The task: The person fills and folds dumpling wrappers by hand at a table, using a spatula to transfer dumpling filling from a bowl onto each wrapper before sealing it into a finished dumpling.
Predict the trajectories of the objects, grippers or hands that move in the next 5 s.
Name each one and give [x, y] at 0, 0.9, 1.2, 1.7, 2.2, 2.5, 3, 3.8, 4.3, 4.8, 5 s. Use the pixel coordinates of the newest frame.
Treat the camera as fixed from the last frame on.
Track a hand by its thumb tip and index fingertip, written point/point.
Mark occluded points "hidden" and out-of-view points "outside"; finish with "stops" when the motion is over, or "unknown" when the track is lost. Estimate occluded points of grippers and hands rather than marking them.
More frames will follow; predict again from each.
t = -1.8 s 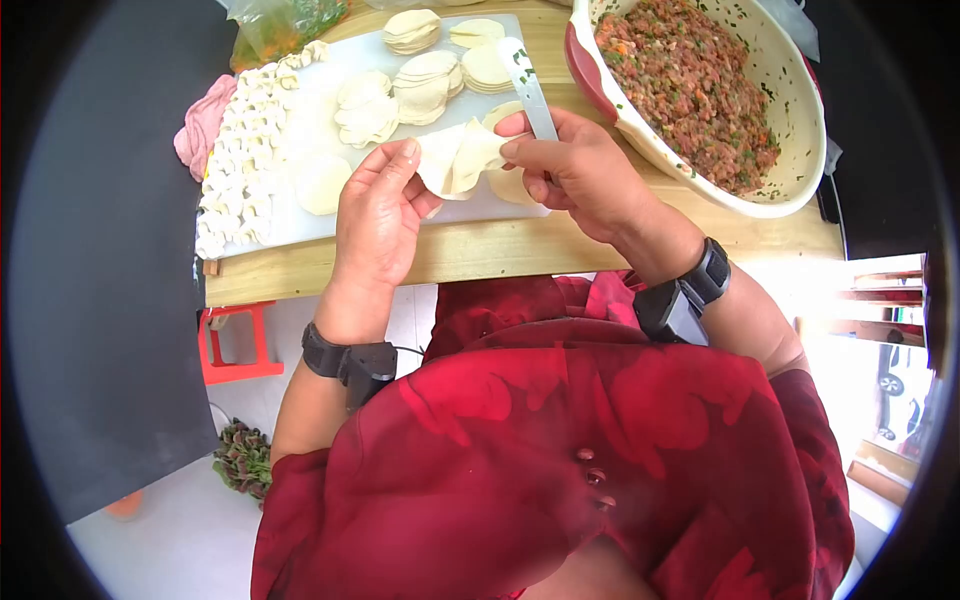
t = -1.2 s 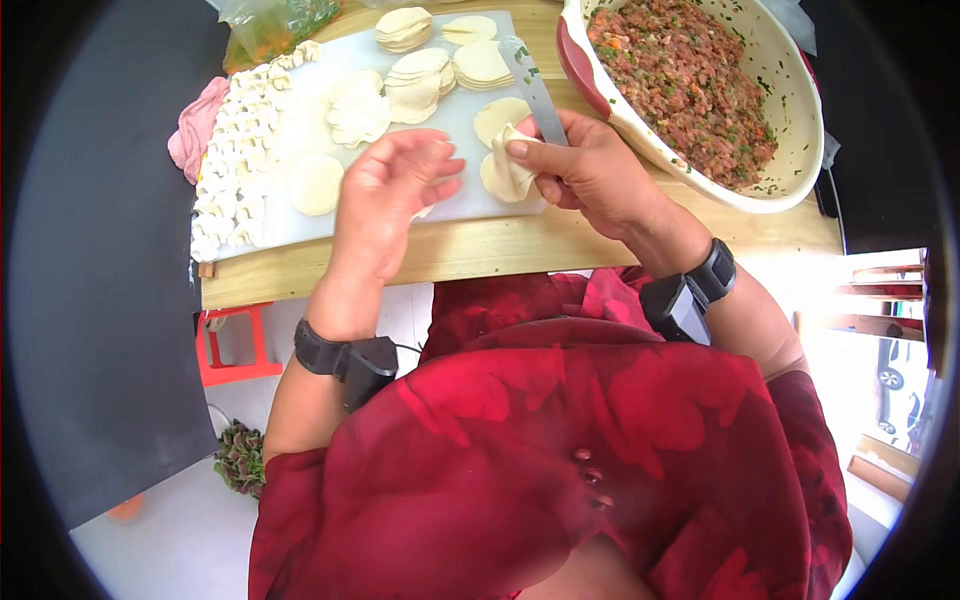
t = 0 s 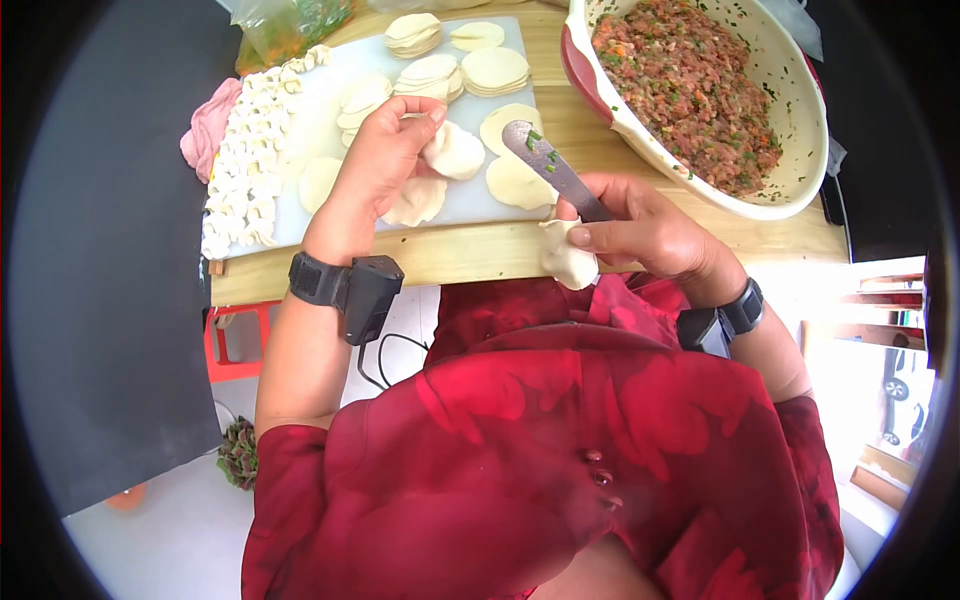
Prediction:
metal spatula: [558, 172] [663, 109] [734, 106] [757, 182] [755, 185] [753, 191] [723, 226] [778, 121] [745, 134] [752, 144] [760, 144]
round dumpling wrapper: [567, 255] [618, 178] [609, 180] [663, 234] [681, 233] [695, 228] [699, 229] [724, 159] [718, 130] [707, 118] [706, 117]
left hand: [443, 110]/[445, 105] [623, 173]/[613, 163] [618, 164]/[612, 158] [642, 186]/[652, 202] [652, 183]/[666, 201] [659, 178]/[681, 190] [662, 183]/[687, 188] [692, 79]/[717, 111] [692, 86]/[707, 87] [672, 71]/[690, 77] [668, 72]/[685, 76]
right hand: [573, 234]/[569, 228] [642, 183]/[635, 139] [748, 157]/[728, 147] [792, 188]/[786, 183] [776, 192]/[772, 187] [786, 208]/[774, 197] [768, 258]/[762, 234] [804, 172]/[798, 146] [782, 195]/[777, 156] [789, 204]/[784, 163] [793, 197]/[787, 159]

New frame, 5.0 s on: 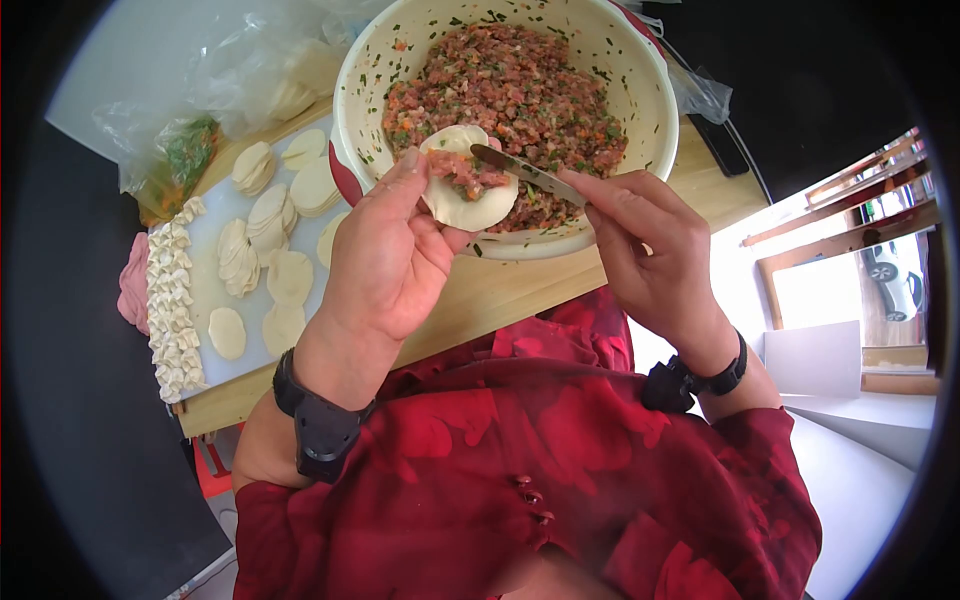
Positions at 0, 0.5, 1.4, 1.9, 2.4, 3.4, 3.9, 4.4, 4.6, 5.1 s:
metal spatula: [537, 177] [529, 191] [551, 90] [501, 129] [445, 198] [548, 163] [555, 163] [542, 148] [549, 183] [536, 211]
round dumpling wrapper: [468, 178] [480, 191] [477, 189] [468, 194] [305, 197] [193, 213] stops
round dumpling wrapper: [354, 288] [354, 288] [354, 288] [354, 288] [354, 288] [354, 288] [354, 288] [354, 288] [369, 287] [372, 298]
left hand: [407, 157]/[446, 137] [413, 154]/[460, 137] [457, 175]/[483, 149] [441, 201]/[448, 175] [429, 220]/[423, 203] [186, 220]/[186, 217] [207, 245]/[205, 236] [355, 297]/[335, 270] [348, 292]/[336, 282] [371, 295]/[366, 276]
right hand: [607, 213]/[573, 180] [600, 211]/[566, 192] [529, 162]/[529, 153] [495, 194]/[504, 183] [498, 209]/[474, 201] [502, 193]/[488, 188] [547, 189]/[540, 166] [569, 180]/[564, 164] [591, 176]/[589, 165] [575, 204]/[568, 202]

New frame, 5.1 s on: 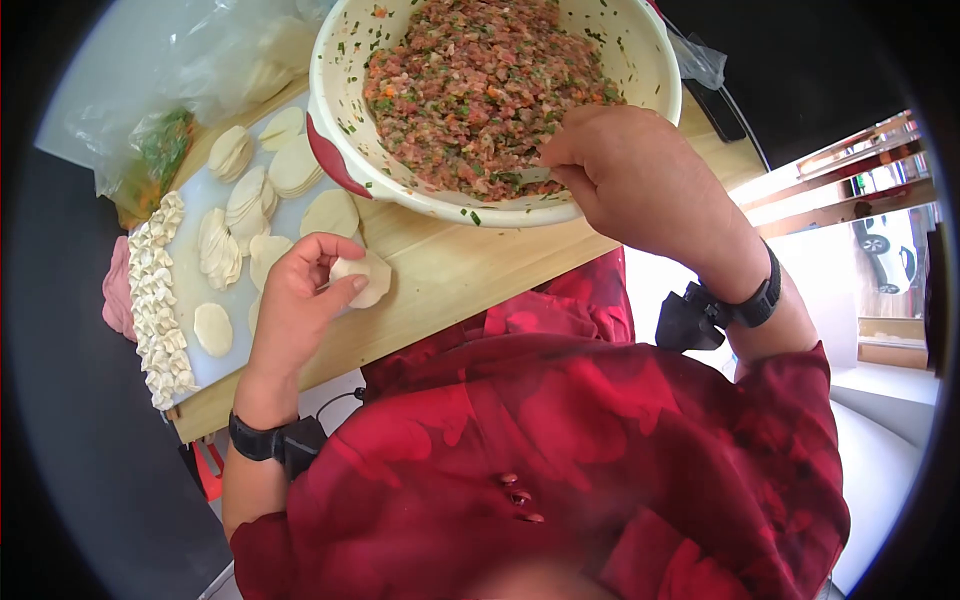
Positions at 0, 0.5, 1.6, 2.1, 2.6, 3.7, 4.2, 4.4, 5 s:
metal spatula: [535, 175] [527, 177] [531, 203] [505, 190] [543, 108] [511, 80] [448, 177] [421, 141] [502, 84]
round dumpling wrapper: [362, 279] [410, 291] [457, 270] [423, 228] [450, 173] [464, 164] [386, 182] [355, 191] [167, 237]
left hand: [360, 276]/[353, 255] [404, 274]/[405, 245] [416, 243]/[448, 224] [369, 217]/[414, 183] [390, 162]/[435, 136] [422, 160]/[444, 135] [414, 195]/[404, 172] [385, 185]/[363, 183] [165, 238]/[163, 235]
right hand: [578, 166]/[569, 165] [560, 167]/[551, 160] [570, 196]/[556, 188] [583, 209]/[530, 192] [603, 139]/[580, 110] [491, 166]/[503, 149] [456, 175]/[454, 162] [414, 165]/[401, 166] [455, 139]/[429, 141]

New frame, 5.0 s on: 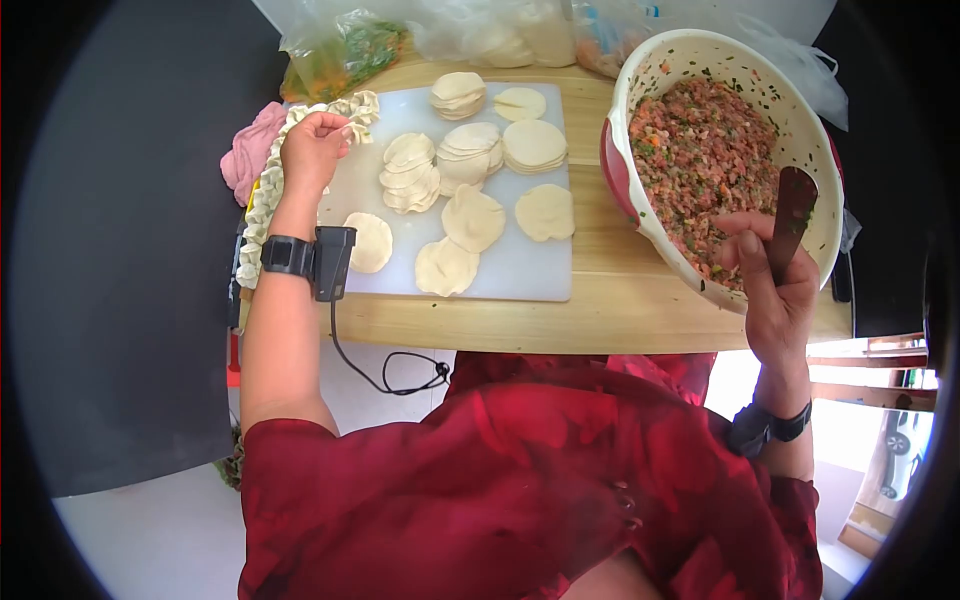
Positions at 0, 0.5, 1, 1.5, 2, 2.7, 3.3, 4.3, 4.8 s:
metal spatula: [789, 222] [789, 219] [760, 244] [717, 258] [732, 269] [733, 311] [762, 292] [767, 279] [748, 295]
round dumpling wrapper: [473, 217] [473, 217] [498, 215] [594, 267] [631, 300] [670, 310] [662, 305] [704, 261] [722, 284]
left hand: [348, 129]/[346, 124] [408, 152]/[409, 138] [489, 201]/[479, 195] [588, 247]/[590, 229] [623, 265]/[637, 274] [654, 268]/[671, 269] [643, 263]/[665, 266] [683, 217]/[703, 218] [705, 225]/[729, 243]
right hand: [746, 235]/[724, 221] [767, 263]/[760, 242] [787, 269]/[779, 257] [743, 270]/[733, 265] [760, 278]/[745, 269] [761, 337]/[755, 312] [791, 335]/[786, 307] [784, 326]/[789, 296] [744, 336]/[759, 309]

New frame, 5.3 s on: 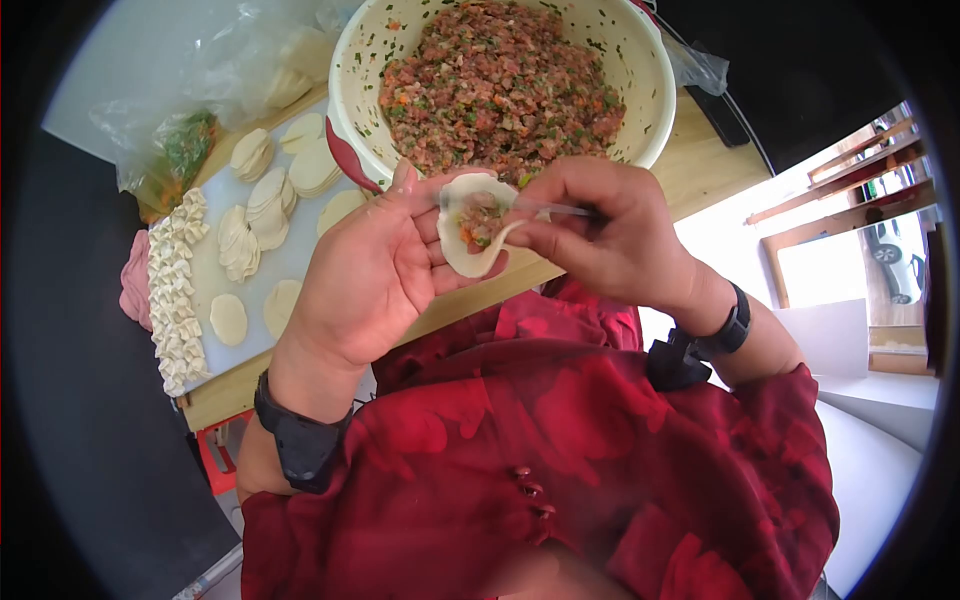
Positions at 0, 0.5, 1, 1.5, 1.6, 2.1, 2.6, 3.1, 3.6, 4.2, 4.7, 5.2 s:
metal spatula: [525, 207] [525, 64] [461, 160] [457, 138] [453, 144] [435, 128] [482, 114] [514, 120] [524, 152] [514, 179] [541, 179] [527, 233]
round dumpling wrapper: [477, 223] [457, 202] [438, 207] [439, 206] [435, 207] [412, 194] [199, 243] [193, 251] hidden hidden hidden hidden
round dumpling wrapper: [281, 307] [281, 307] [281, 307] [281, 307] [281, 307] [281, 307] [281, 307] [281, 307] [291, 311] [376, 255] [478, 258] [491, 255]
left hand: [401, 164]/[484, 181] [454, 202]/[477, 168] [433, 217]/[447, 164] [405, 206]/[424, 176] [414, 215]/[418, 177] [412, 205]/[399, 204] [192, 245]/[188, 240] [182, 256]/[179, 245] [281, 304]/[272, 296] [346, 234]/[372, 232] [445, 227]/[470, 224] [445, 227]/[481, 215]
right hand: [521, 235]/[525, 214] [526, 139]/[522, 148] [464, 222]/[477, 179] [454, 208]/[472, 184] [454, 199]/[469, 180] [435, 187]/[436, 193] [486, 170]/[468, 172] [522, 167]/[508, 157] [569, 147]/[560, 141] [560, 174]/[559, 174] [584, 170]/[574, 166] [596, 236]/[571, 218]

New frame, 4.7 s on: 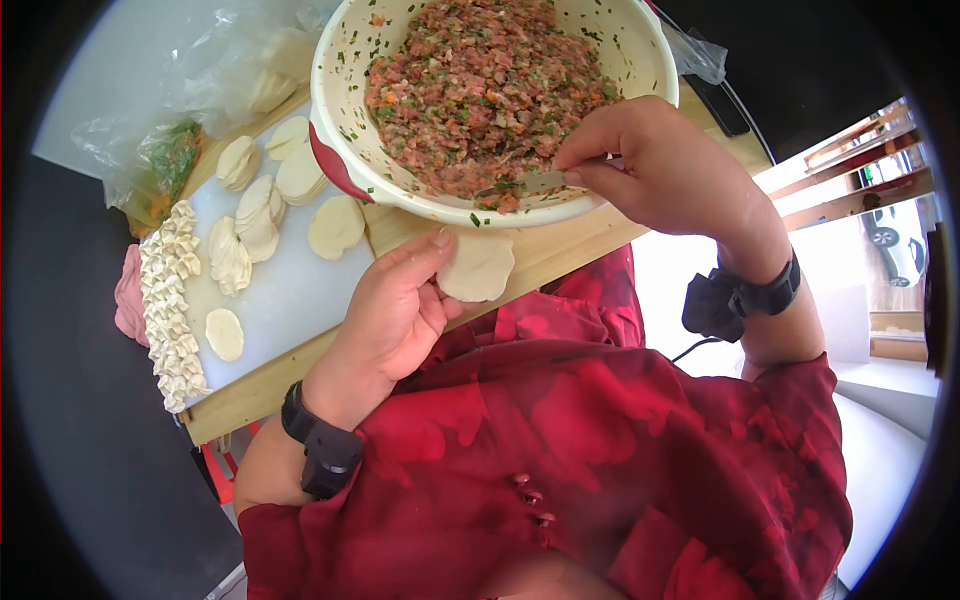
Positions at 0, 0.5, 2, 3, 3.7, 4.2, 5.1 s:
metal spatula: [540, 181] [527, 241] [507, 245] [472, 179] [446, 138] [406, 159] [463, 109]
round dumpling wrapper: [475, 265] [489, 262] [459, 275] [445, 228] [431, 207] [398, 204] [189, 289]
left hand: [439, 234]/[466, 228] [440, 235]/[476, 219] [405, 259]/[448, 240] [371, 199]/[432, 164] [385, 203]/[423, 168] [390, 223]/[381, 189] [184, 289]/[181, 285]
right hand: [586, 171]/[574, 165] [599, 241]/[573, 225] [604, 244]/[557, 237] [501, 258]/[508, 214] [454, 221]/[480, 179] [427, 209]/[426, 181] [457, 172]/[440, 174]

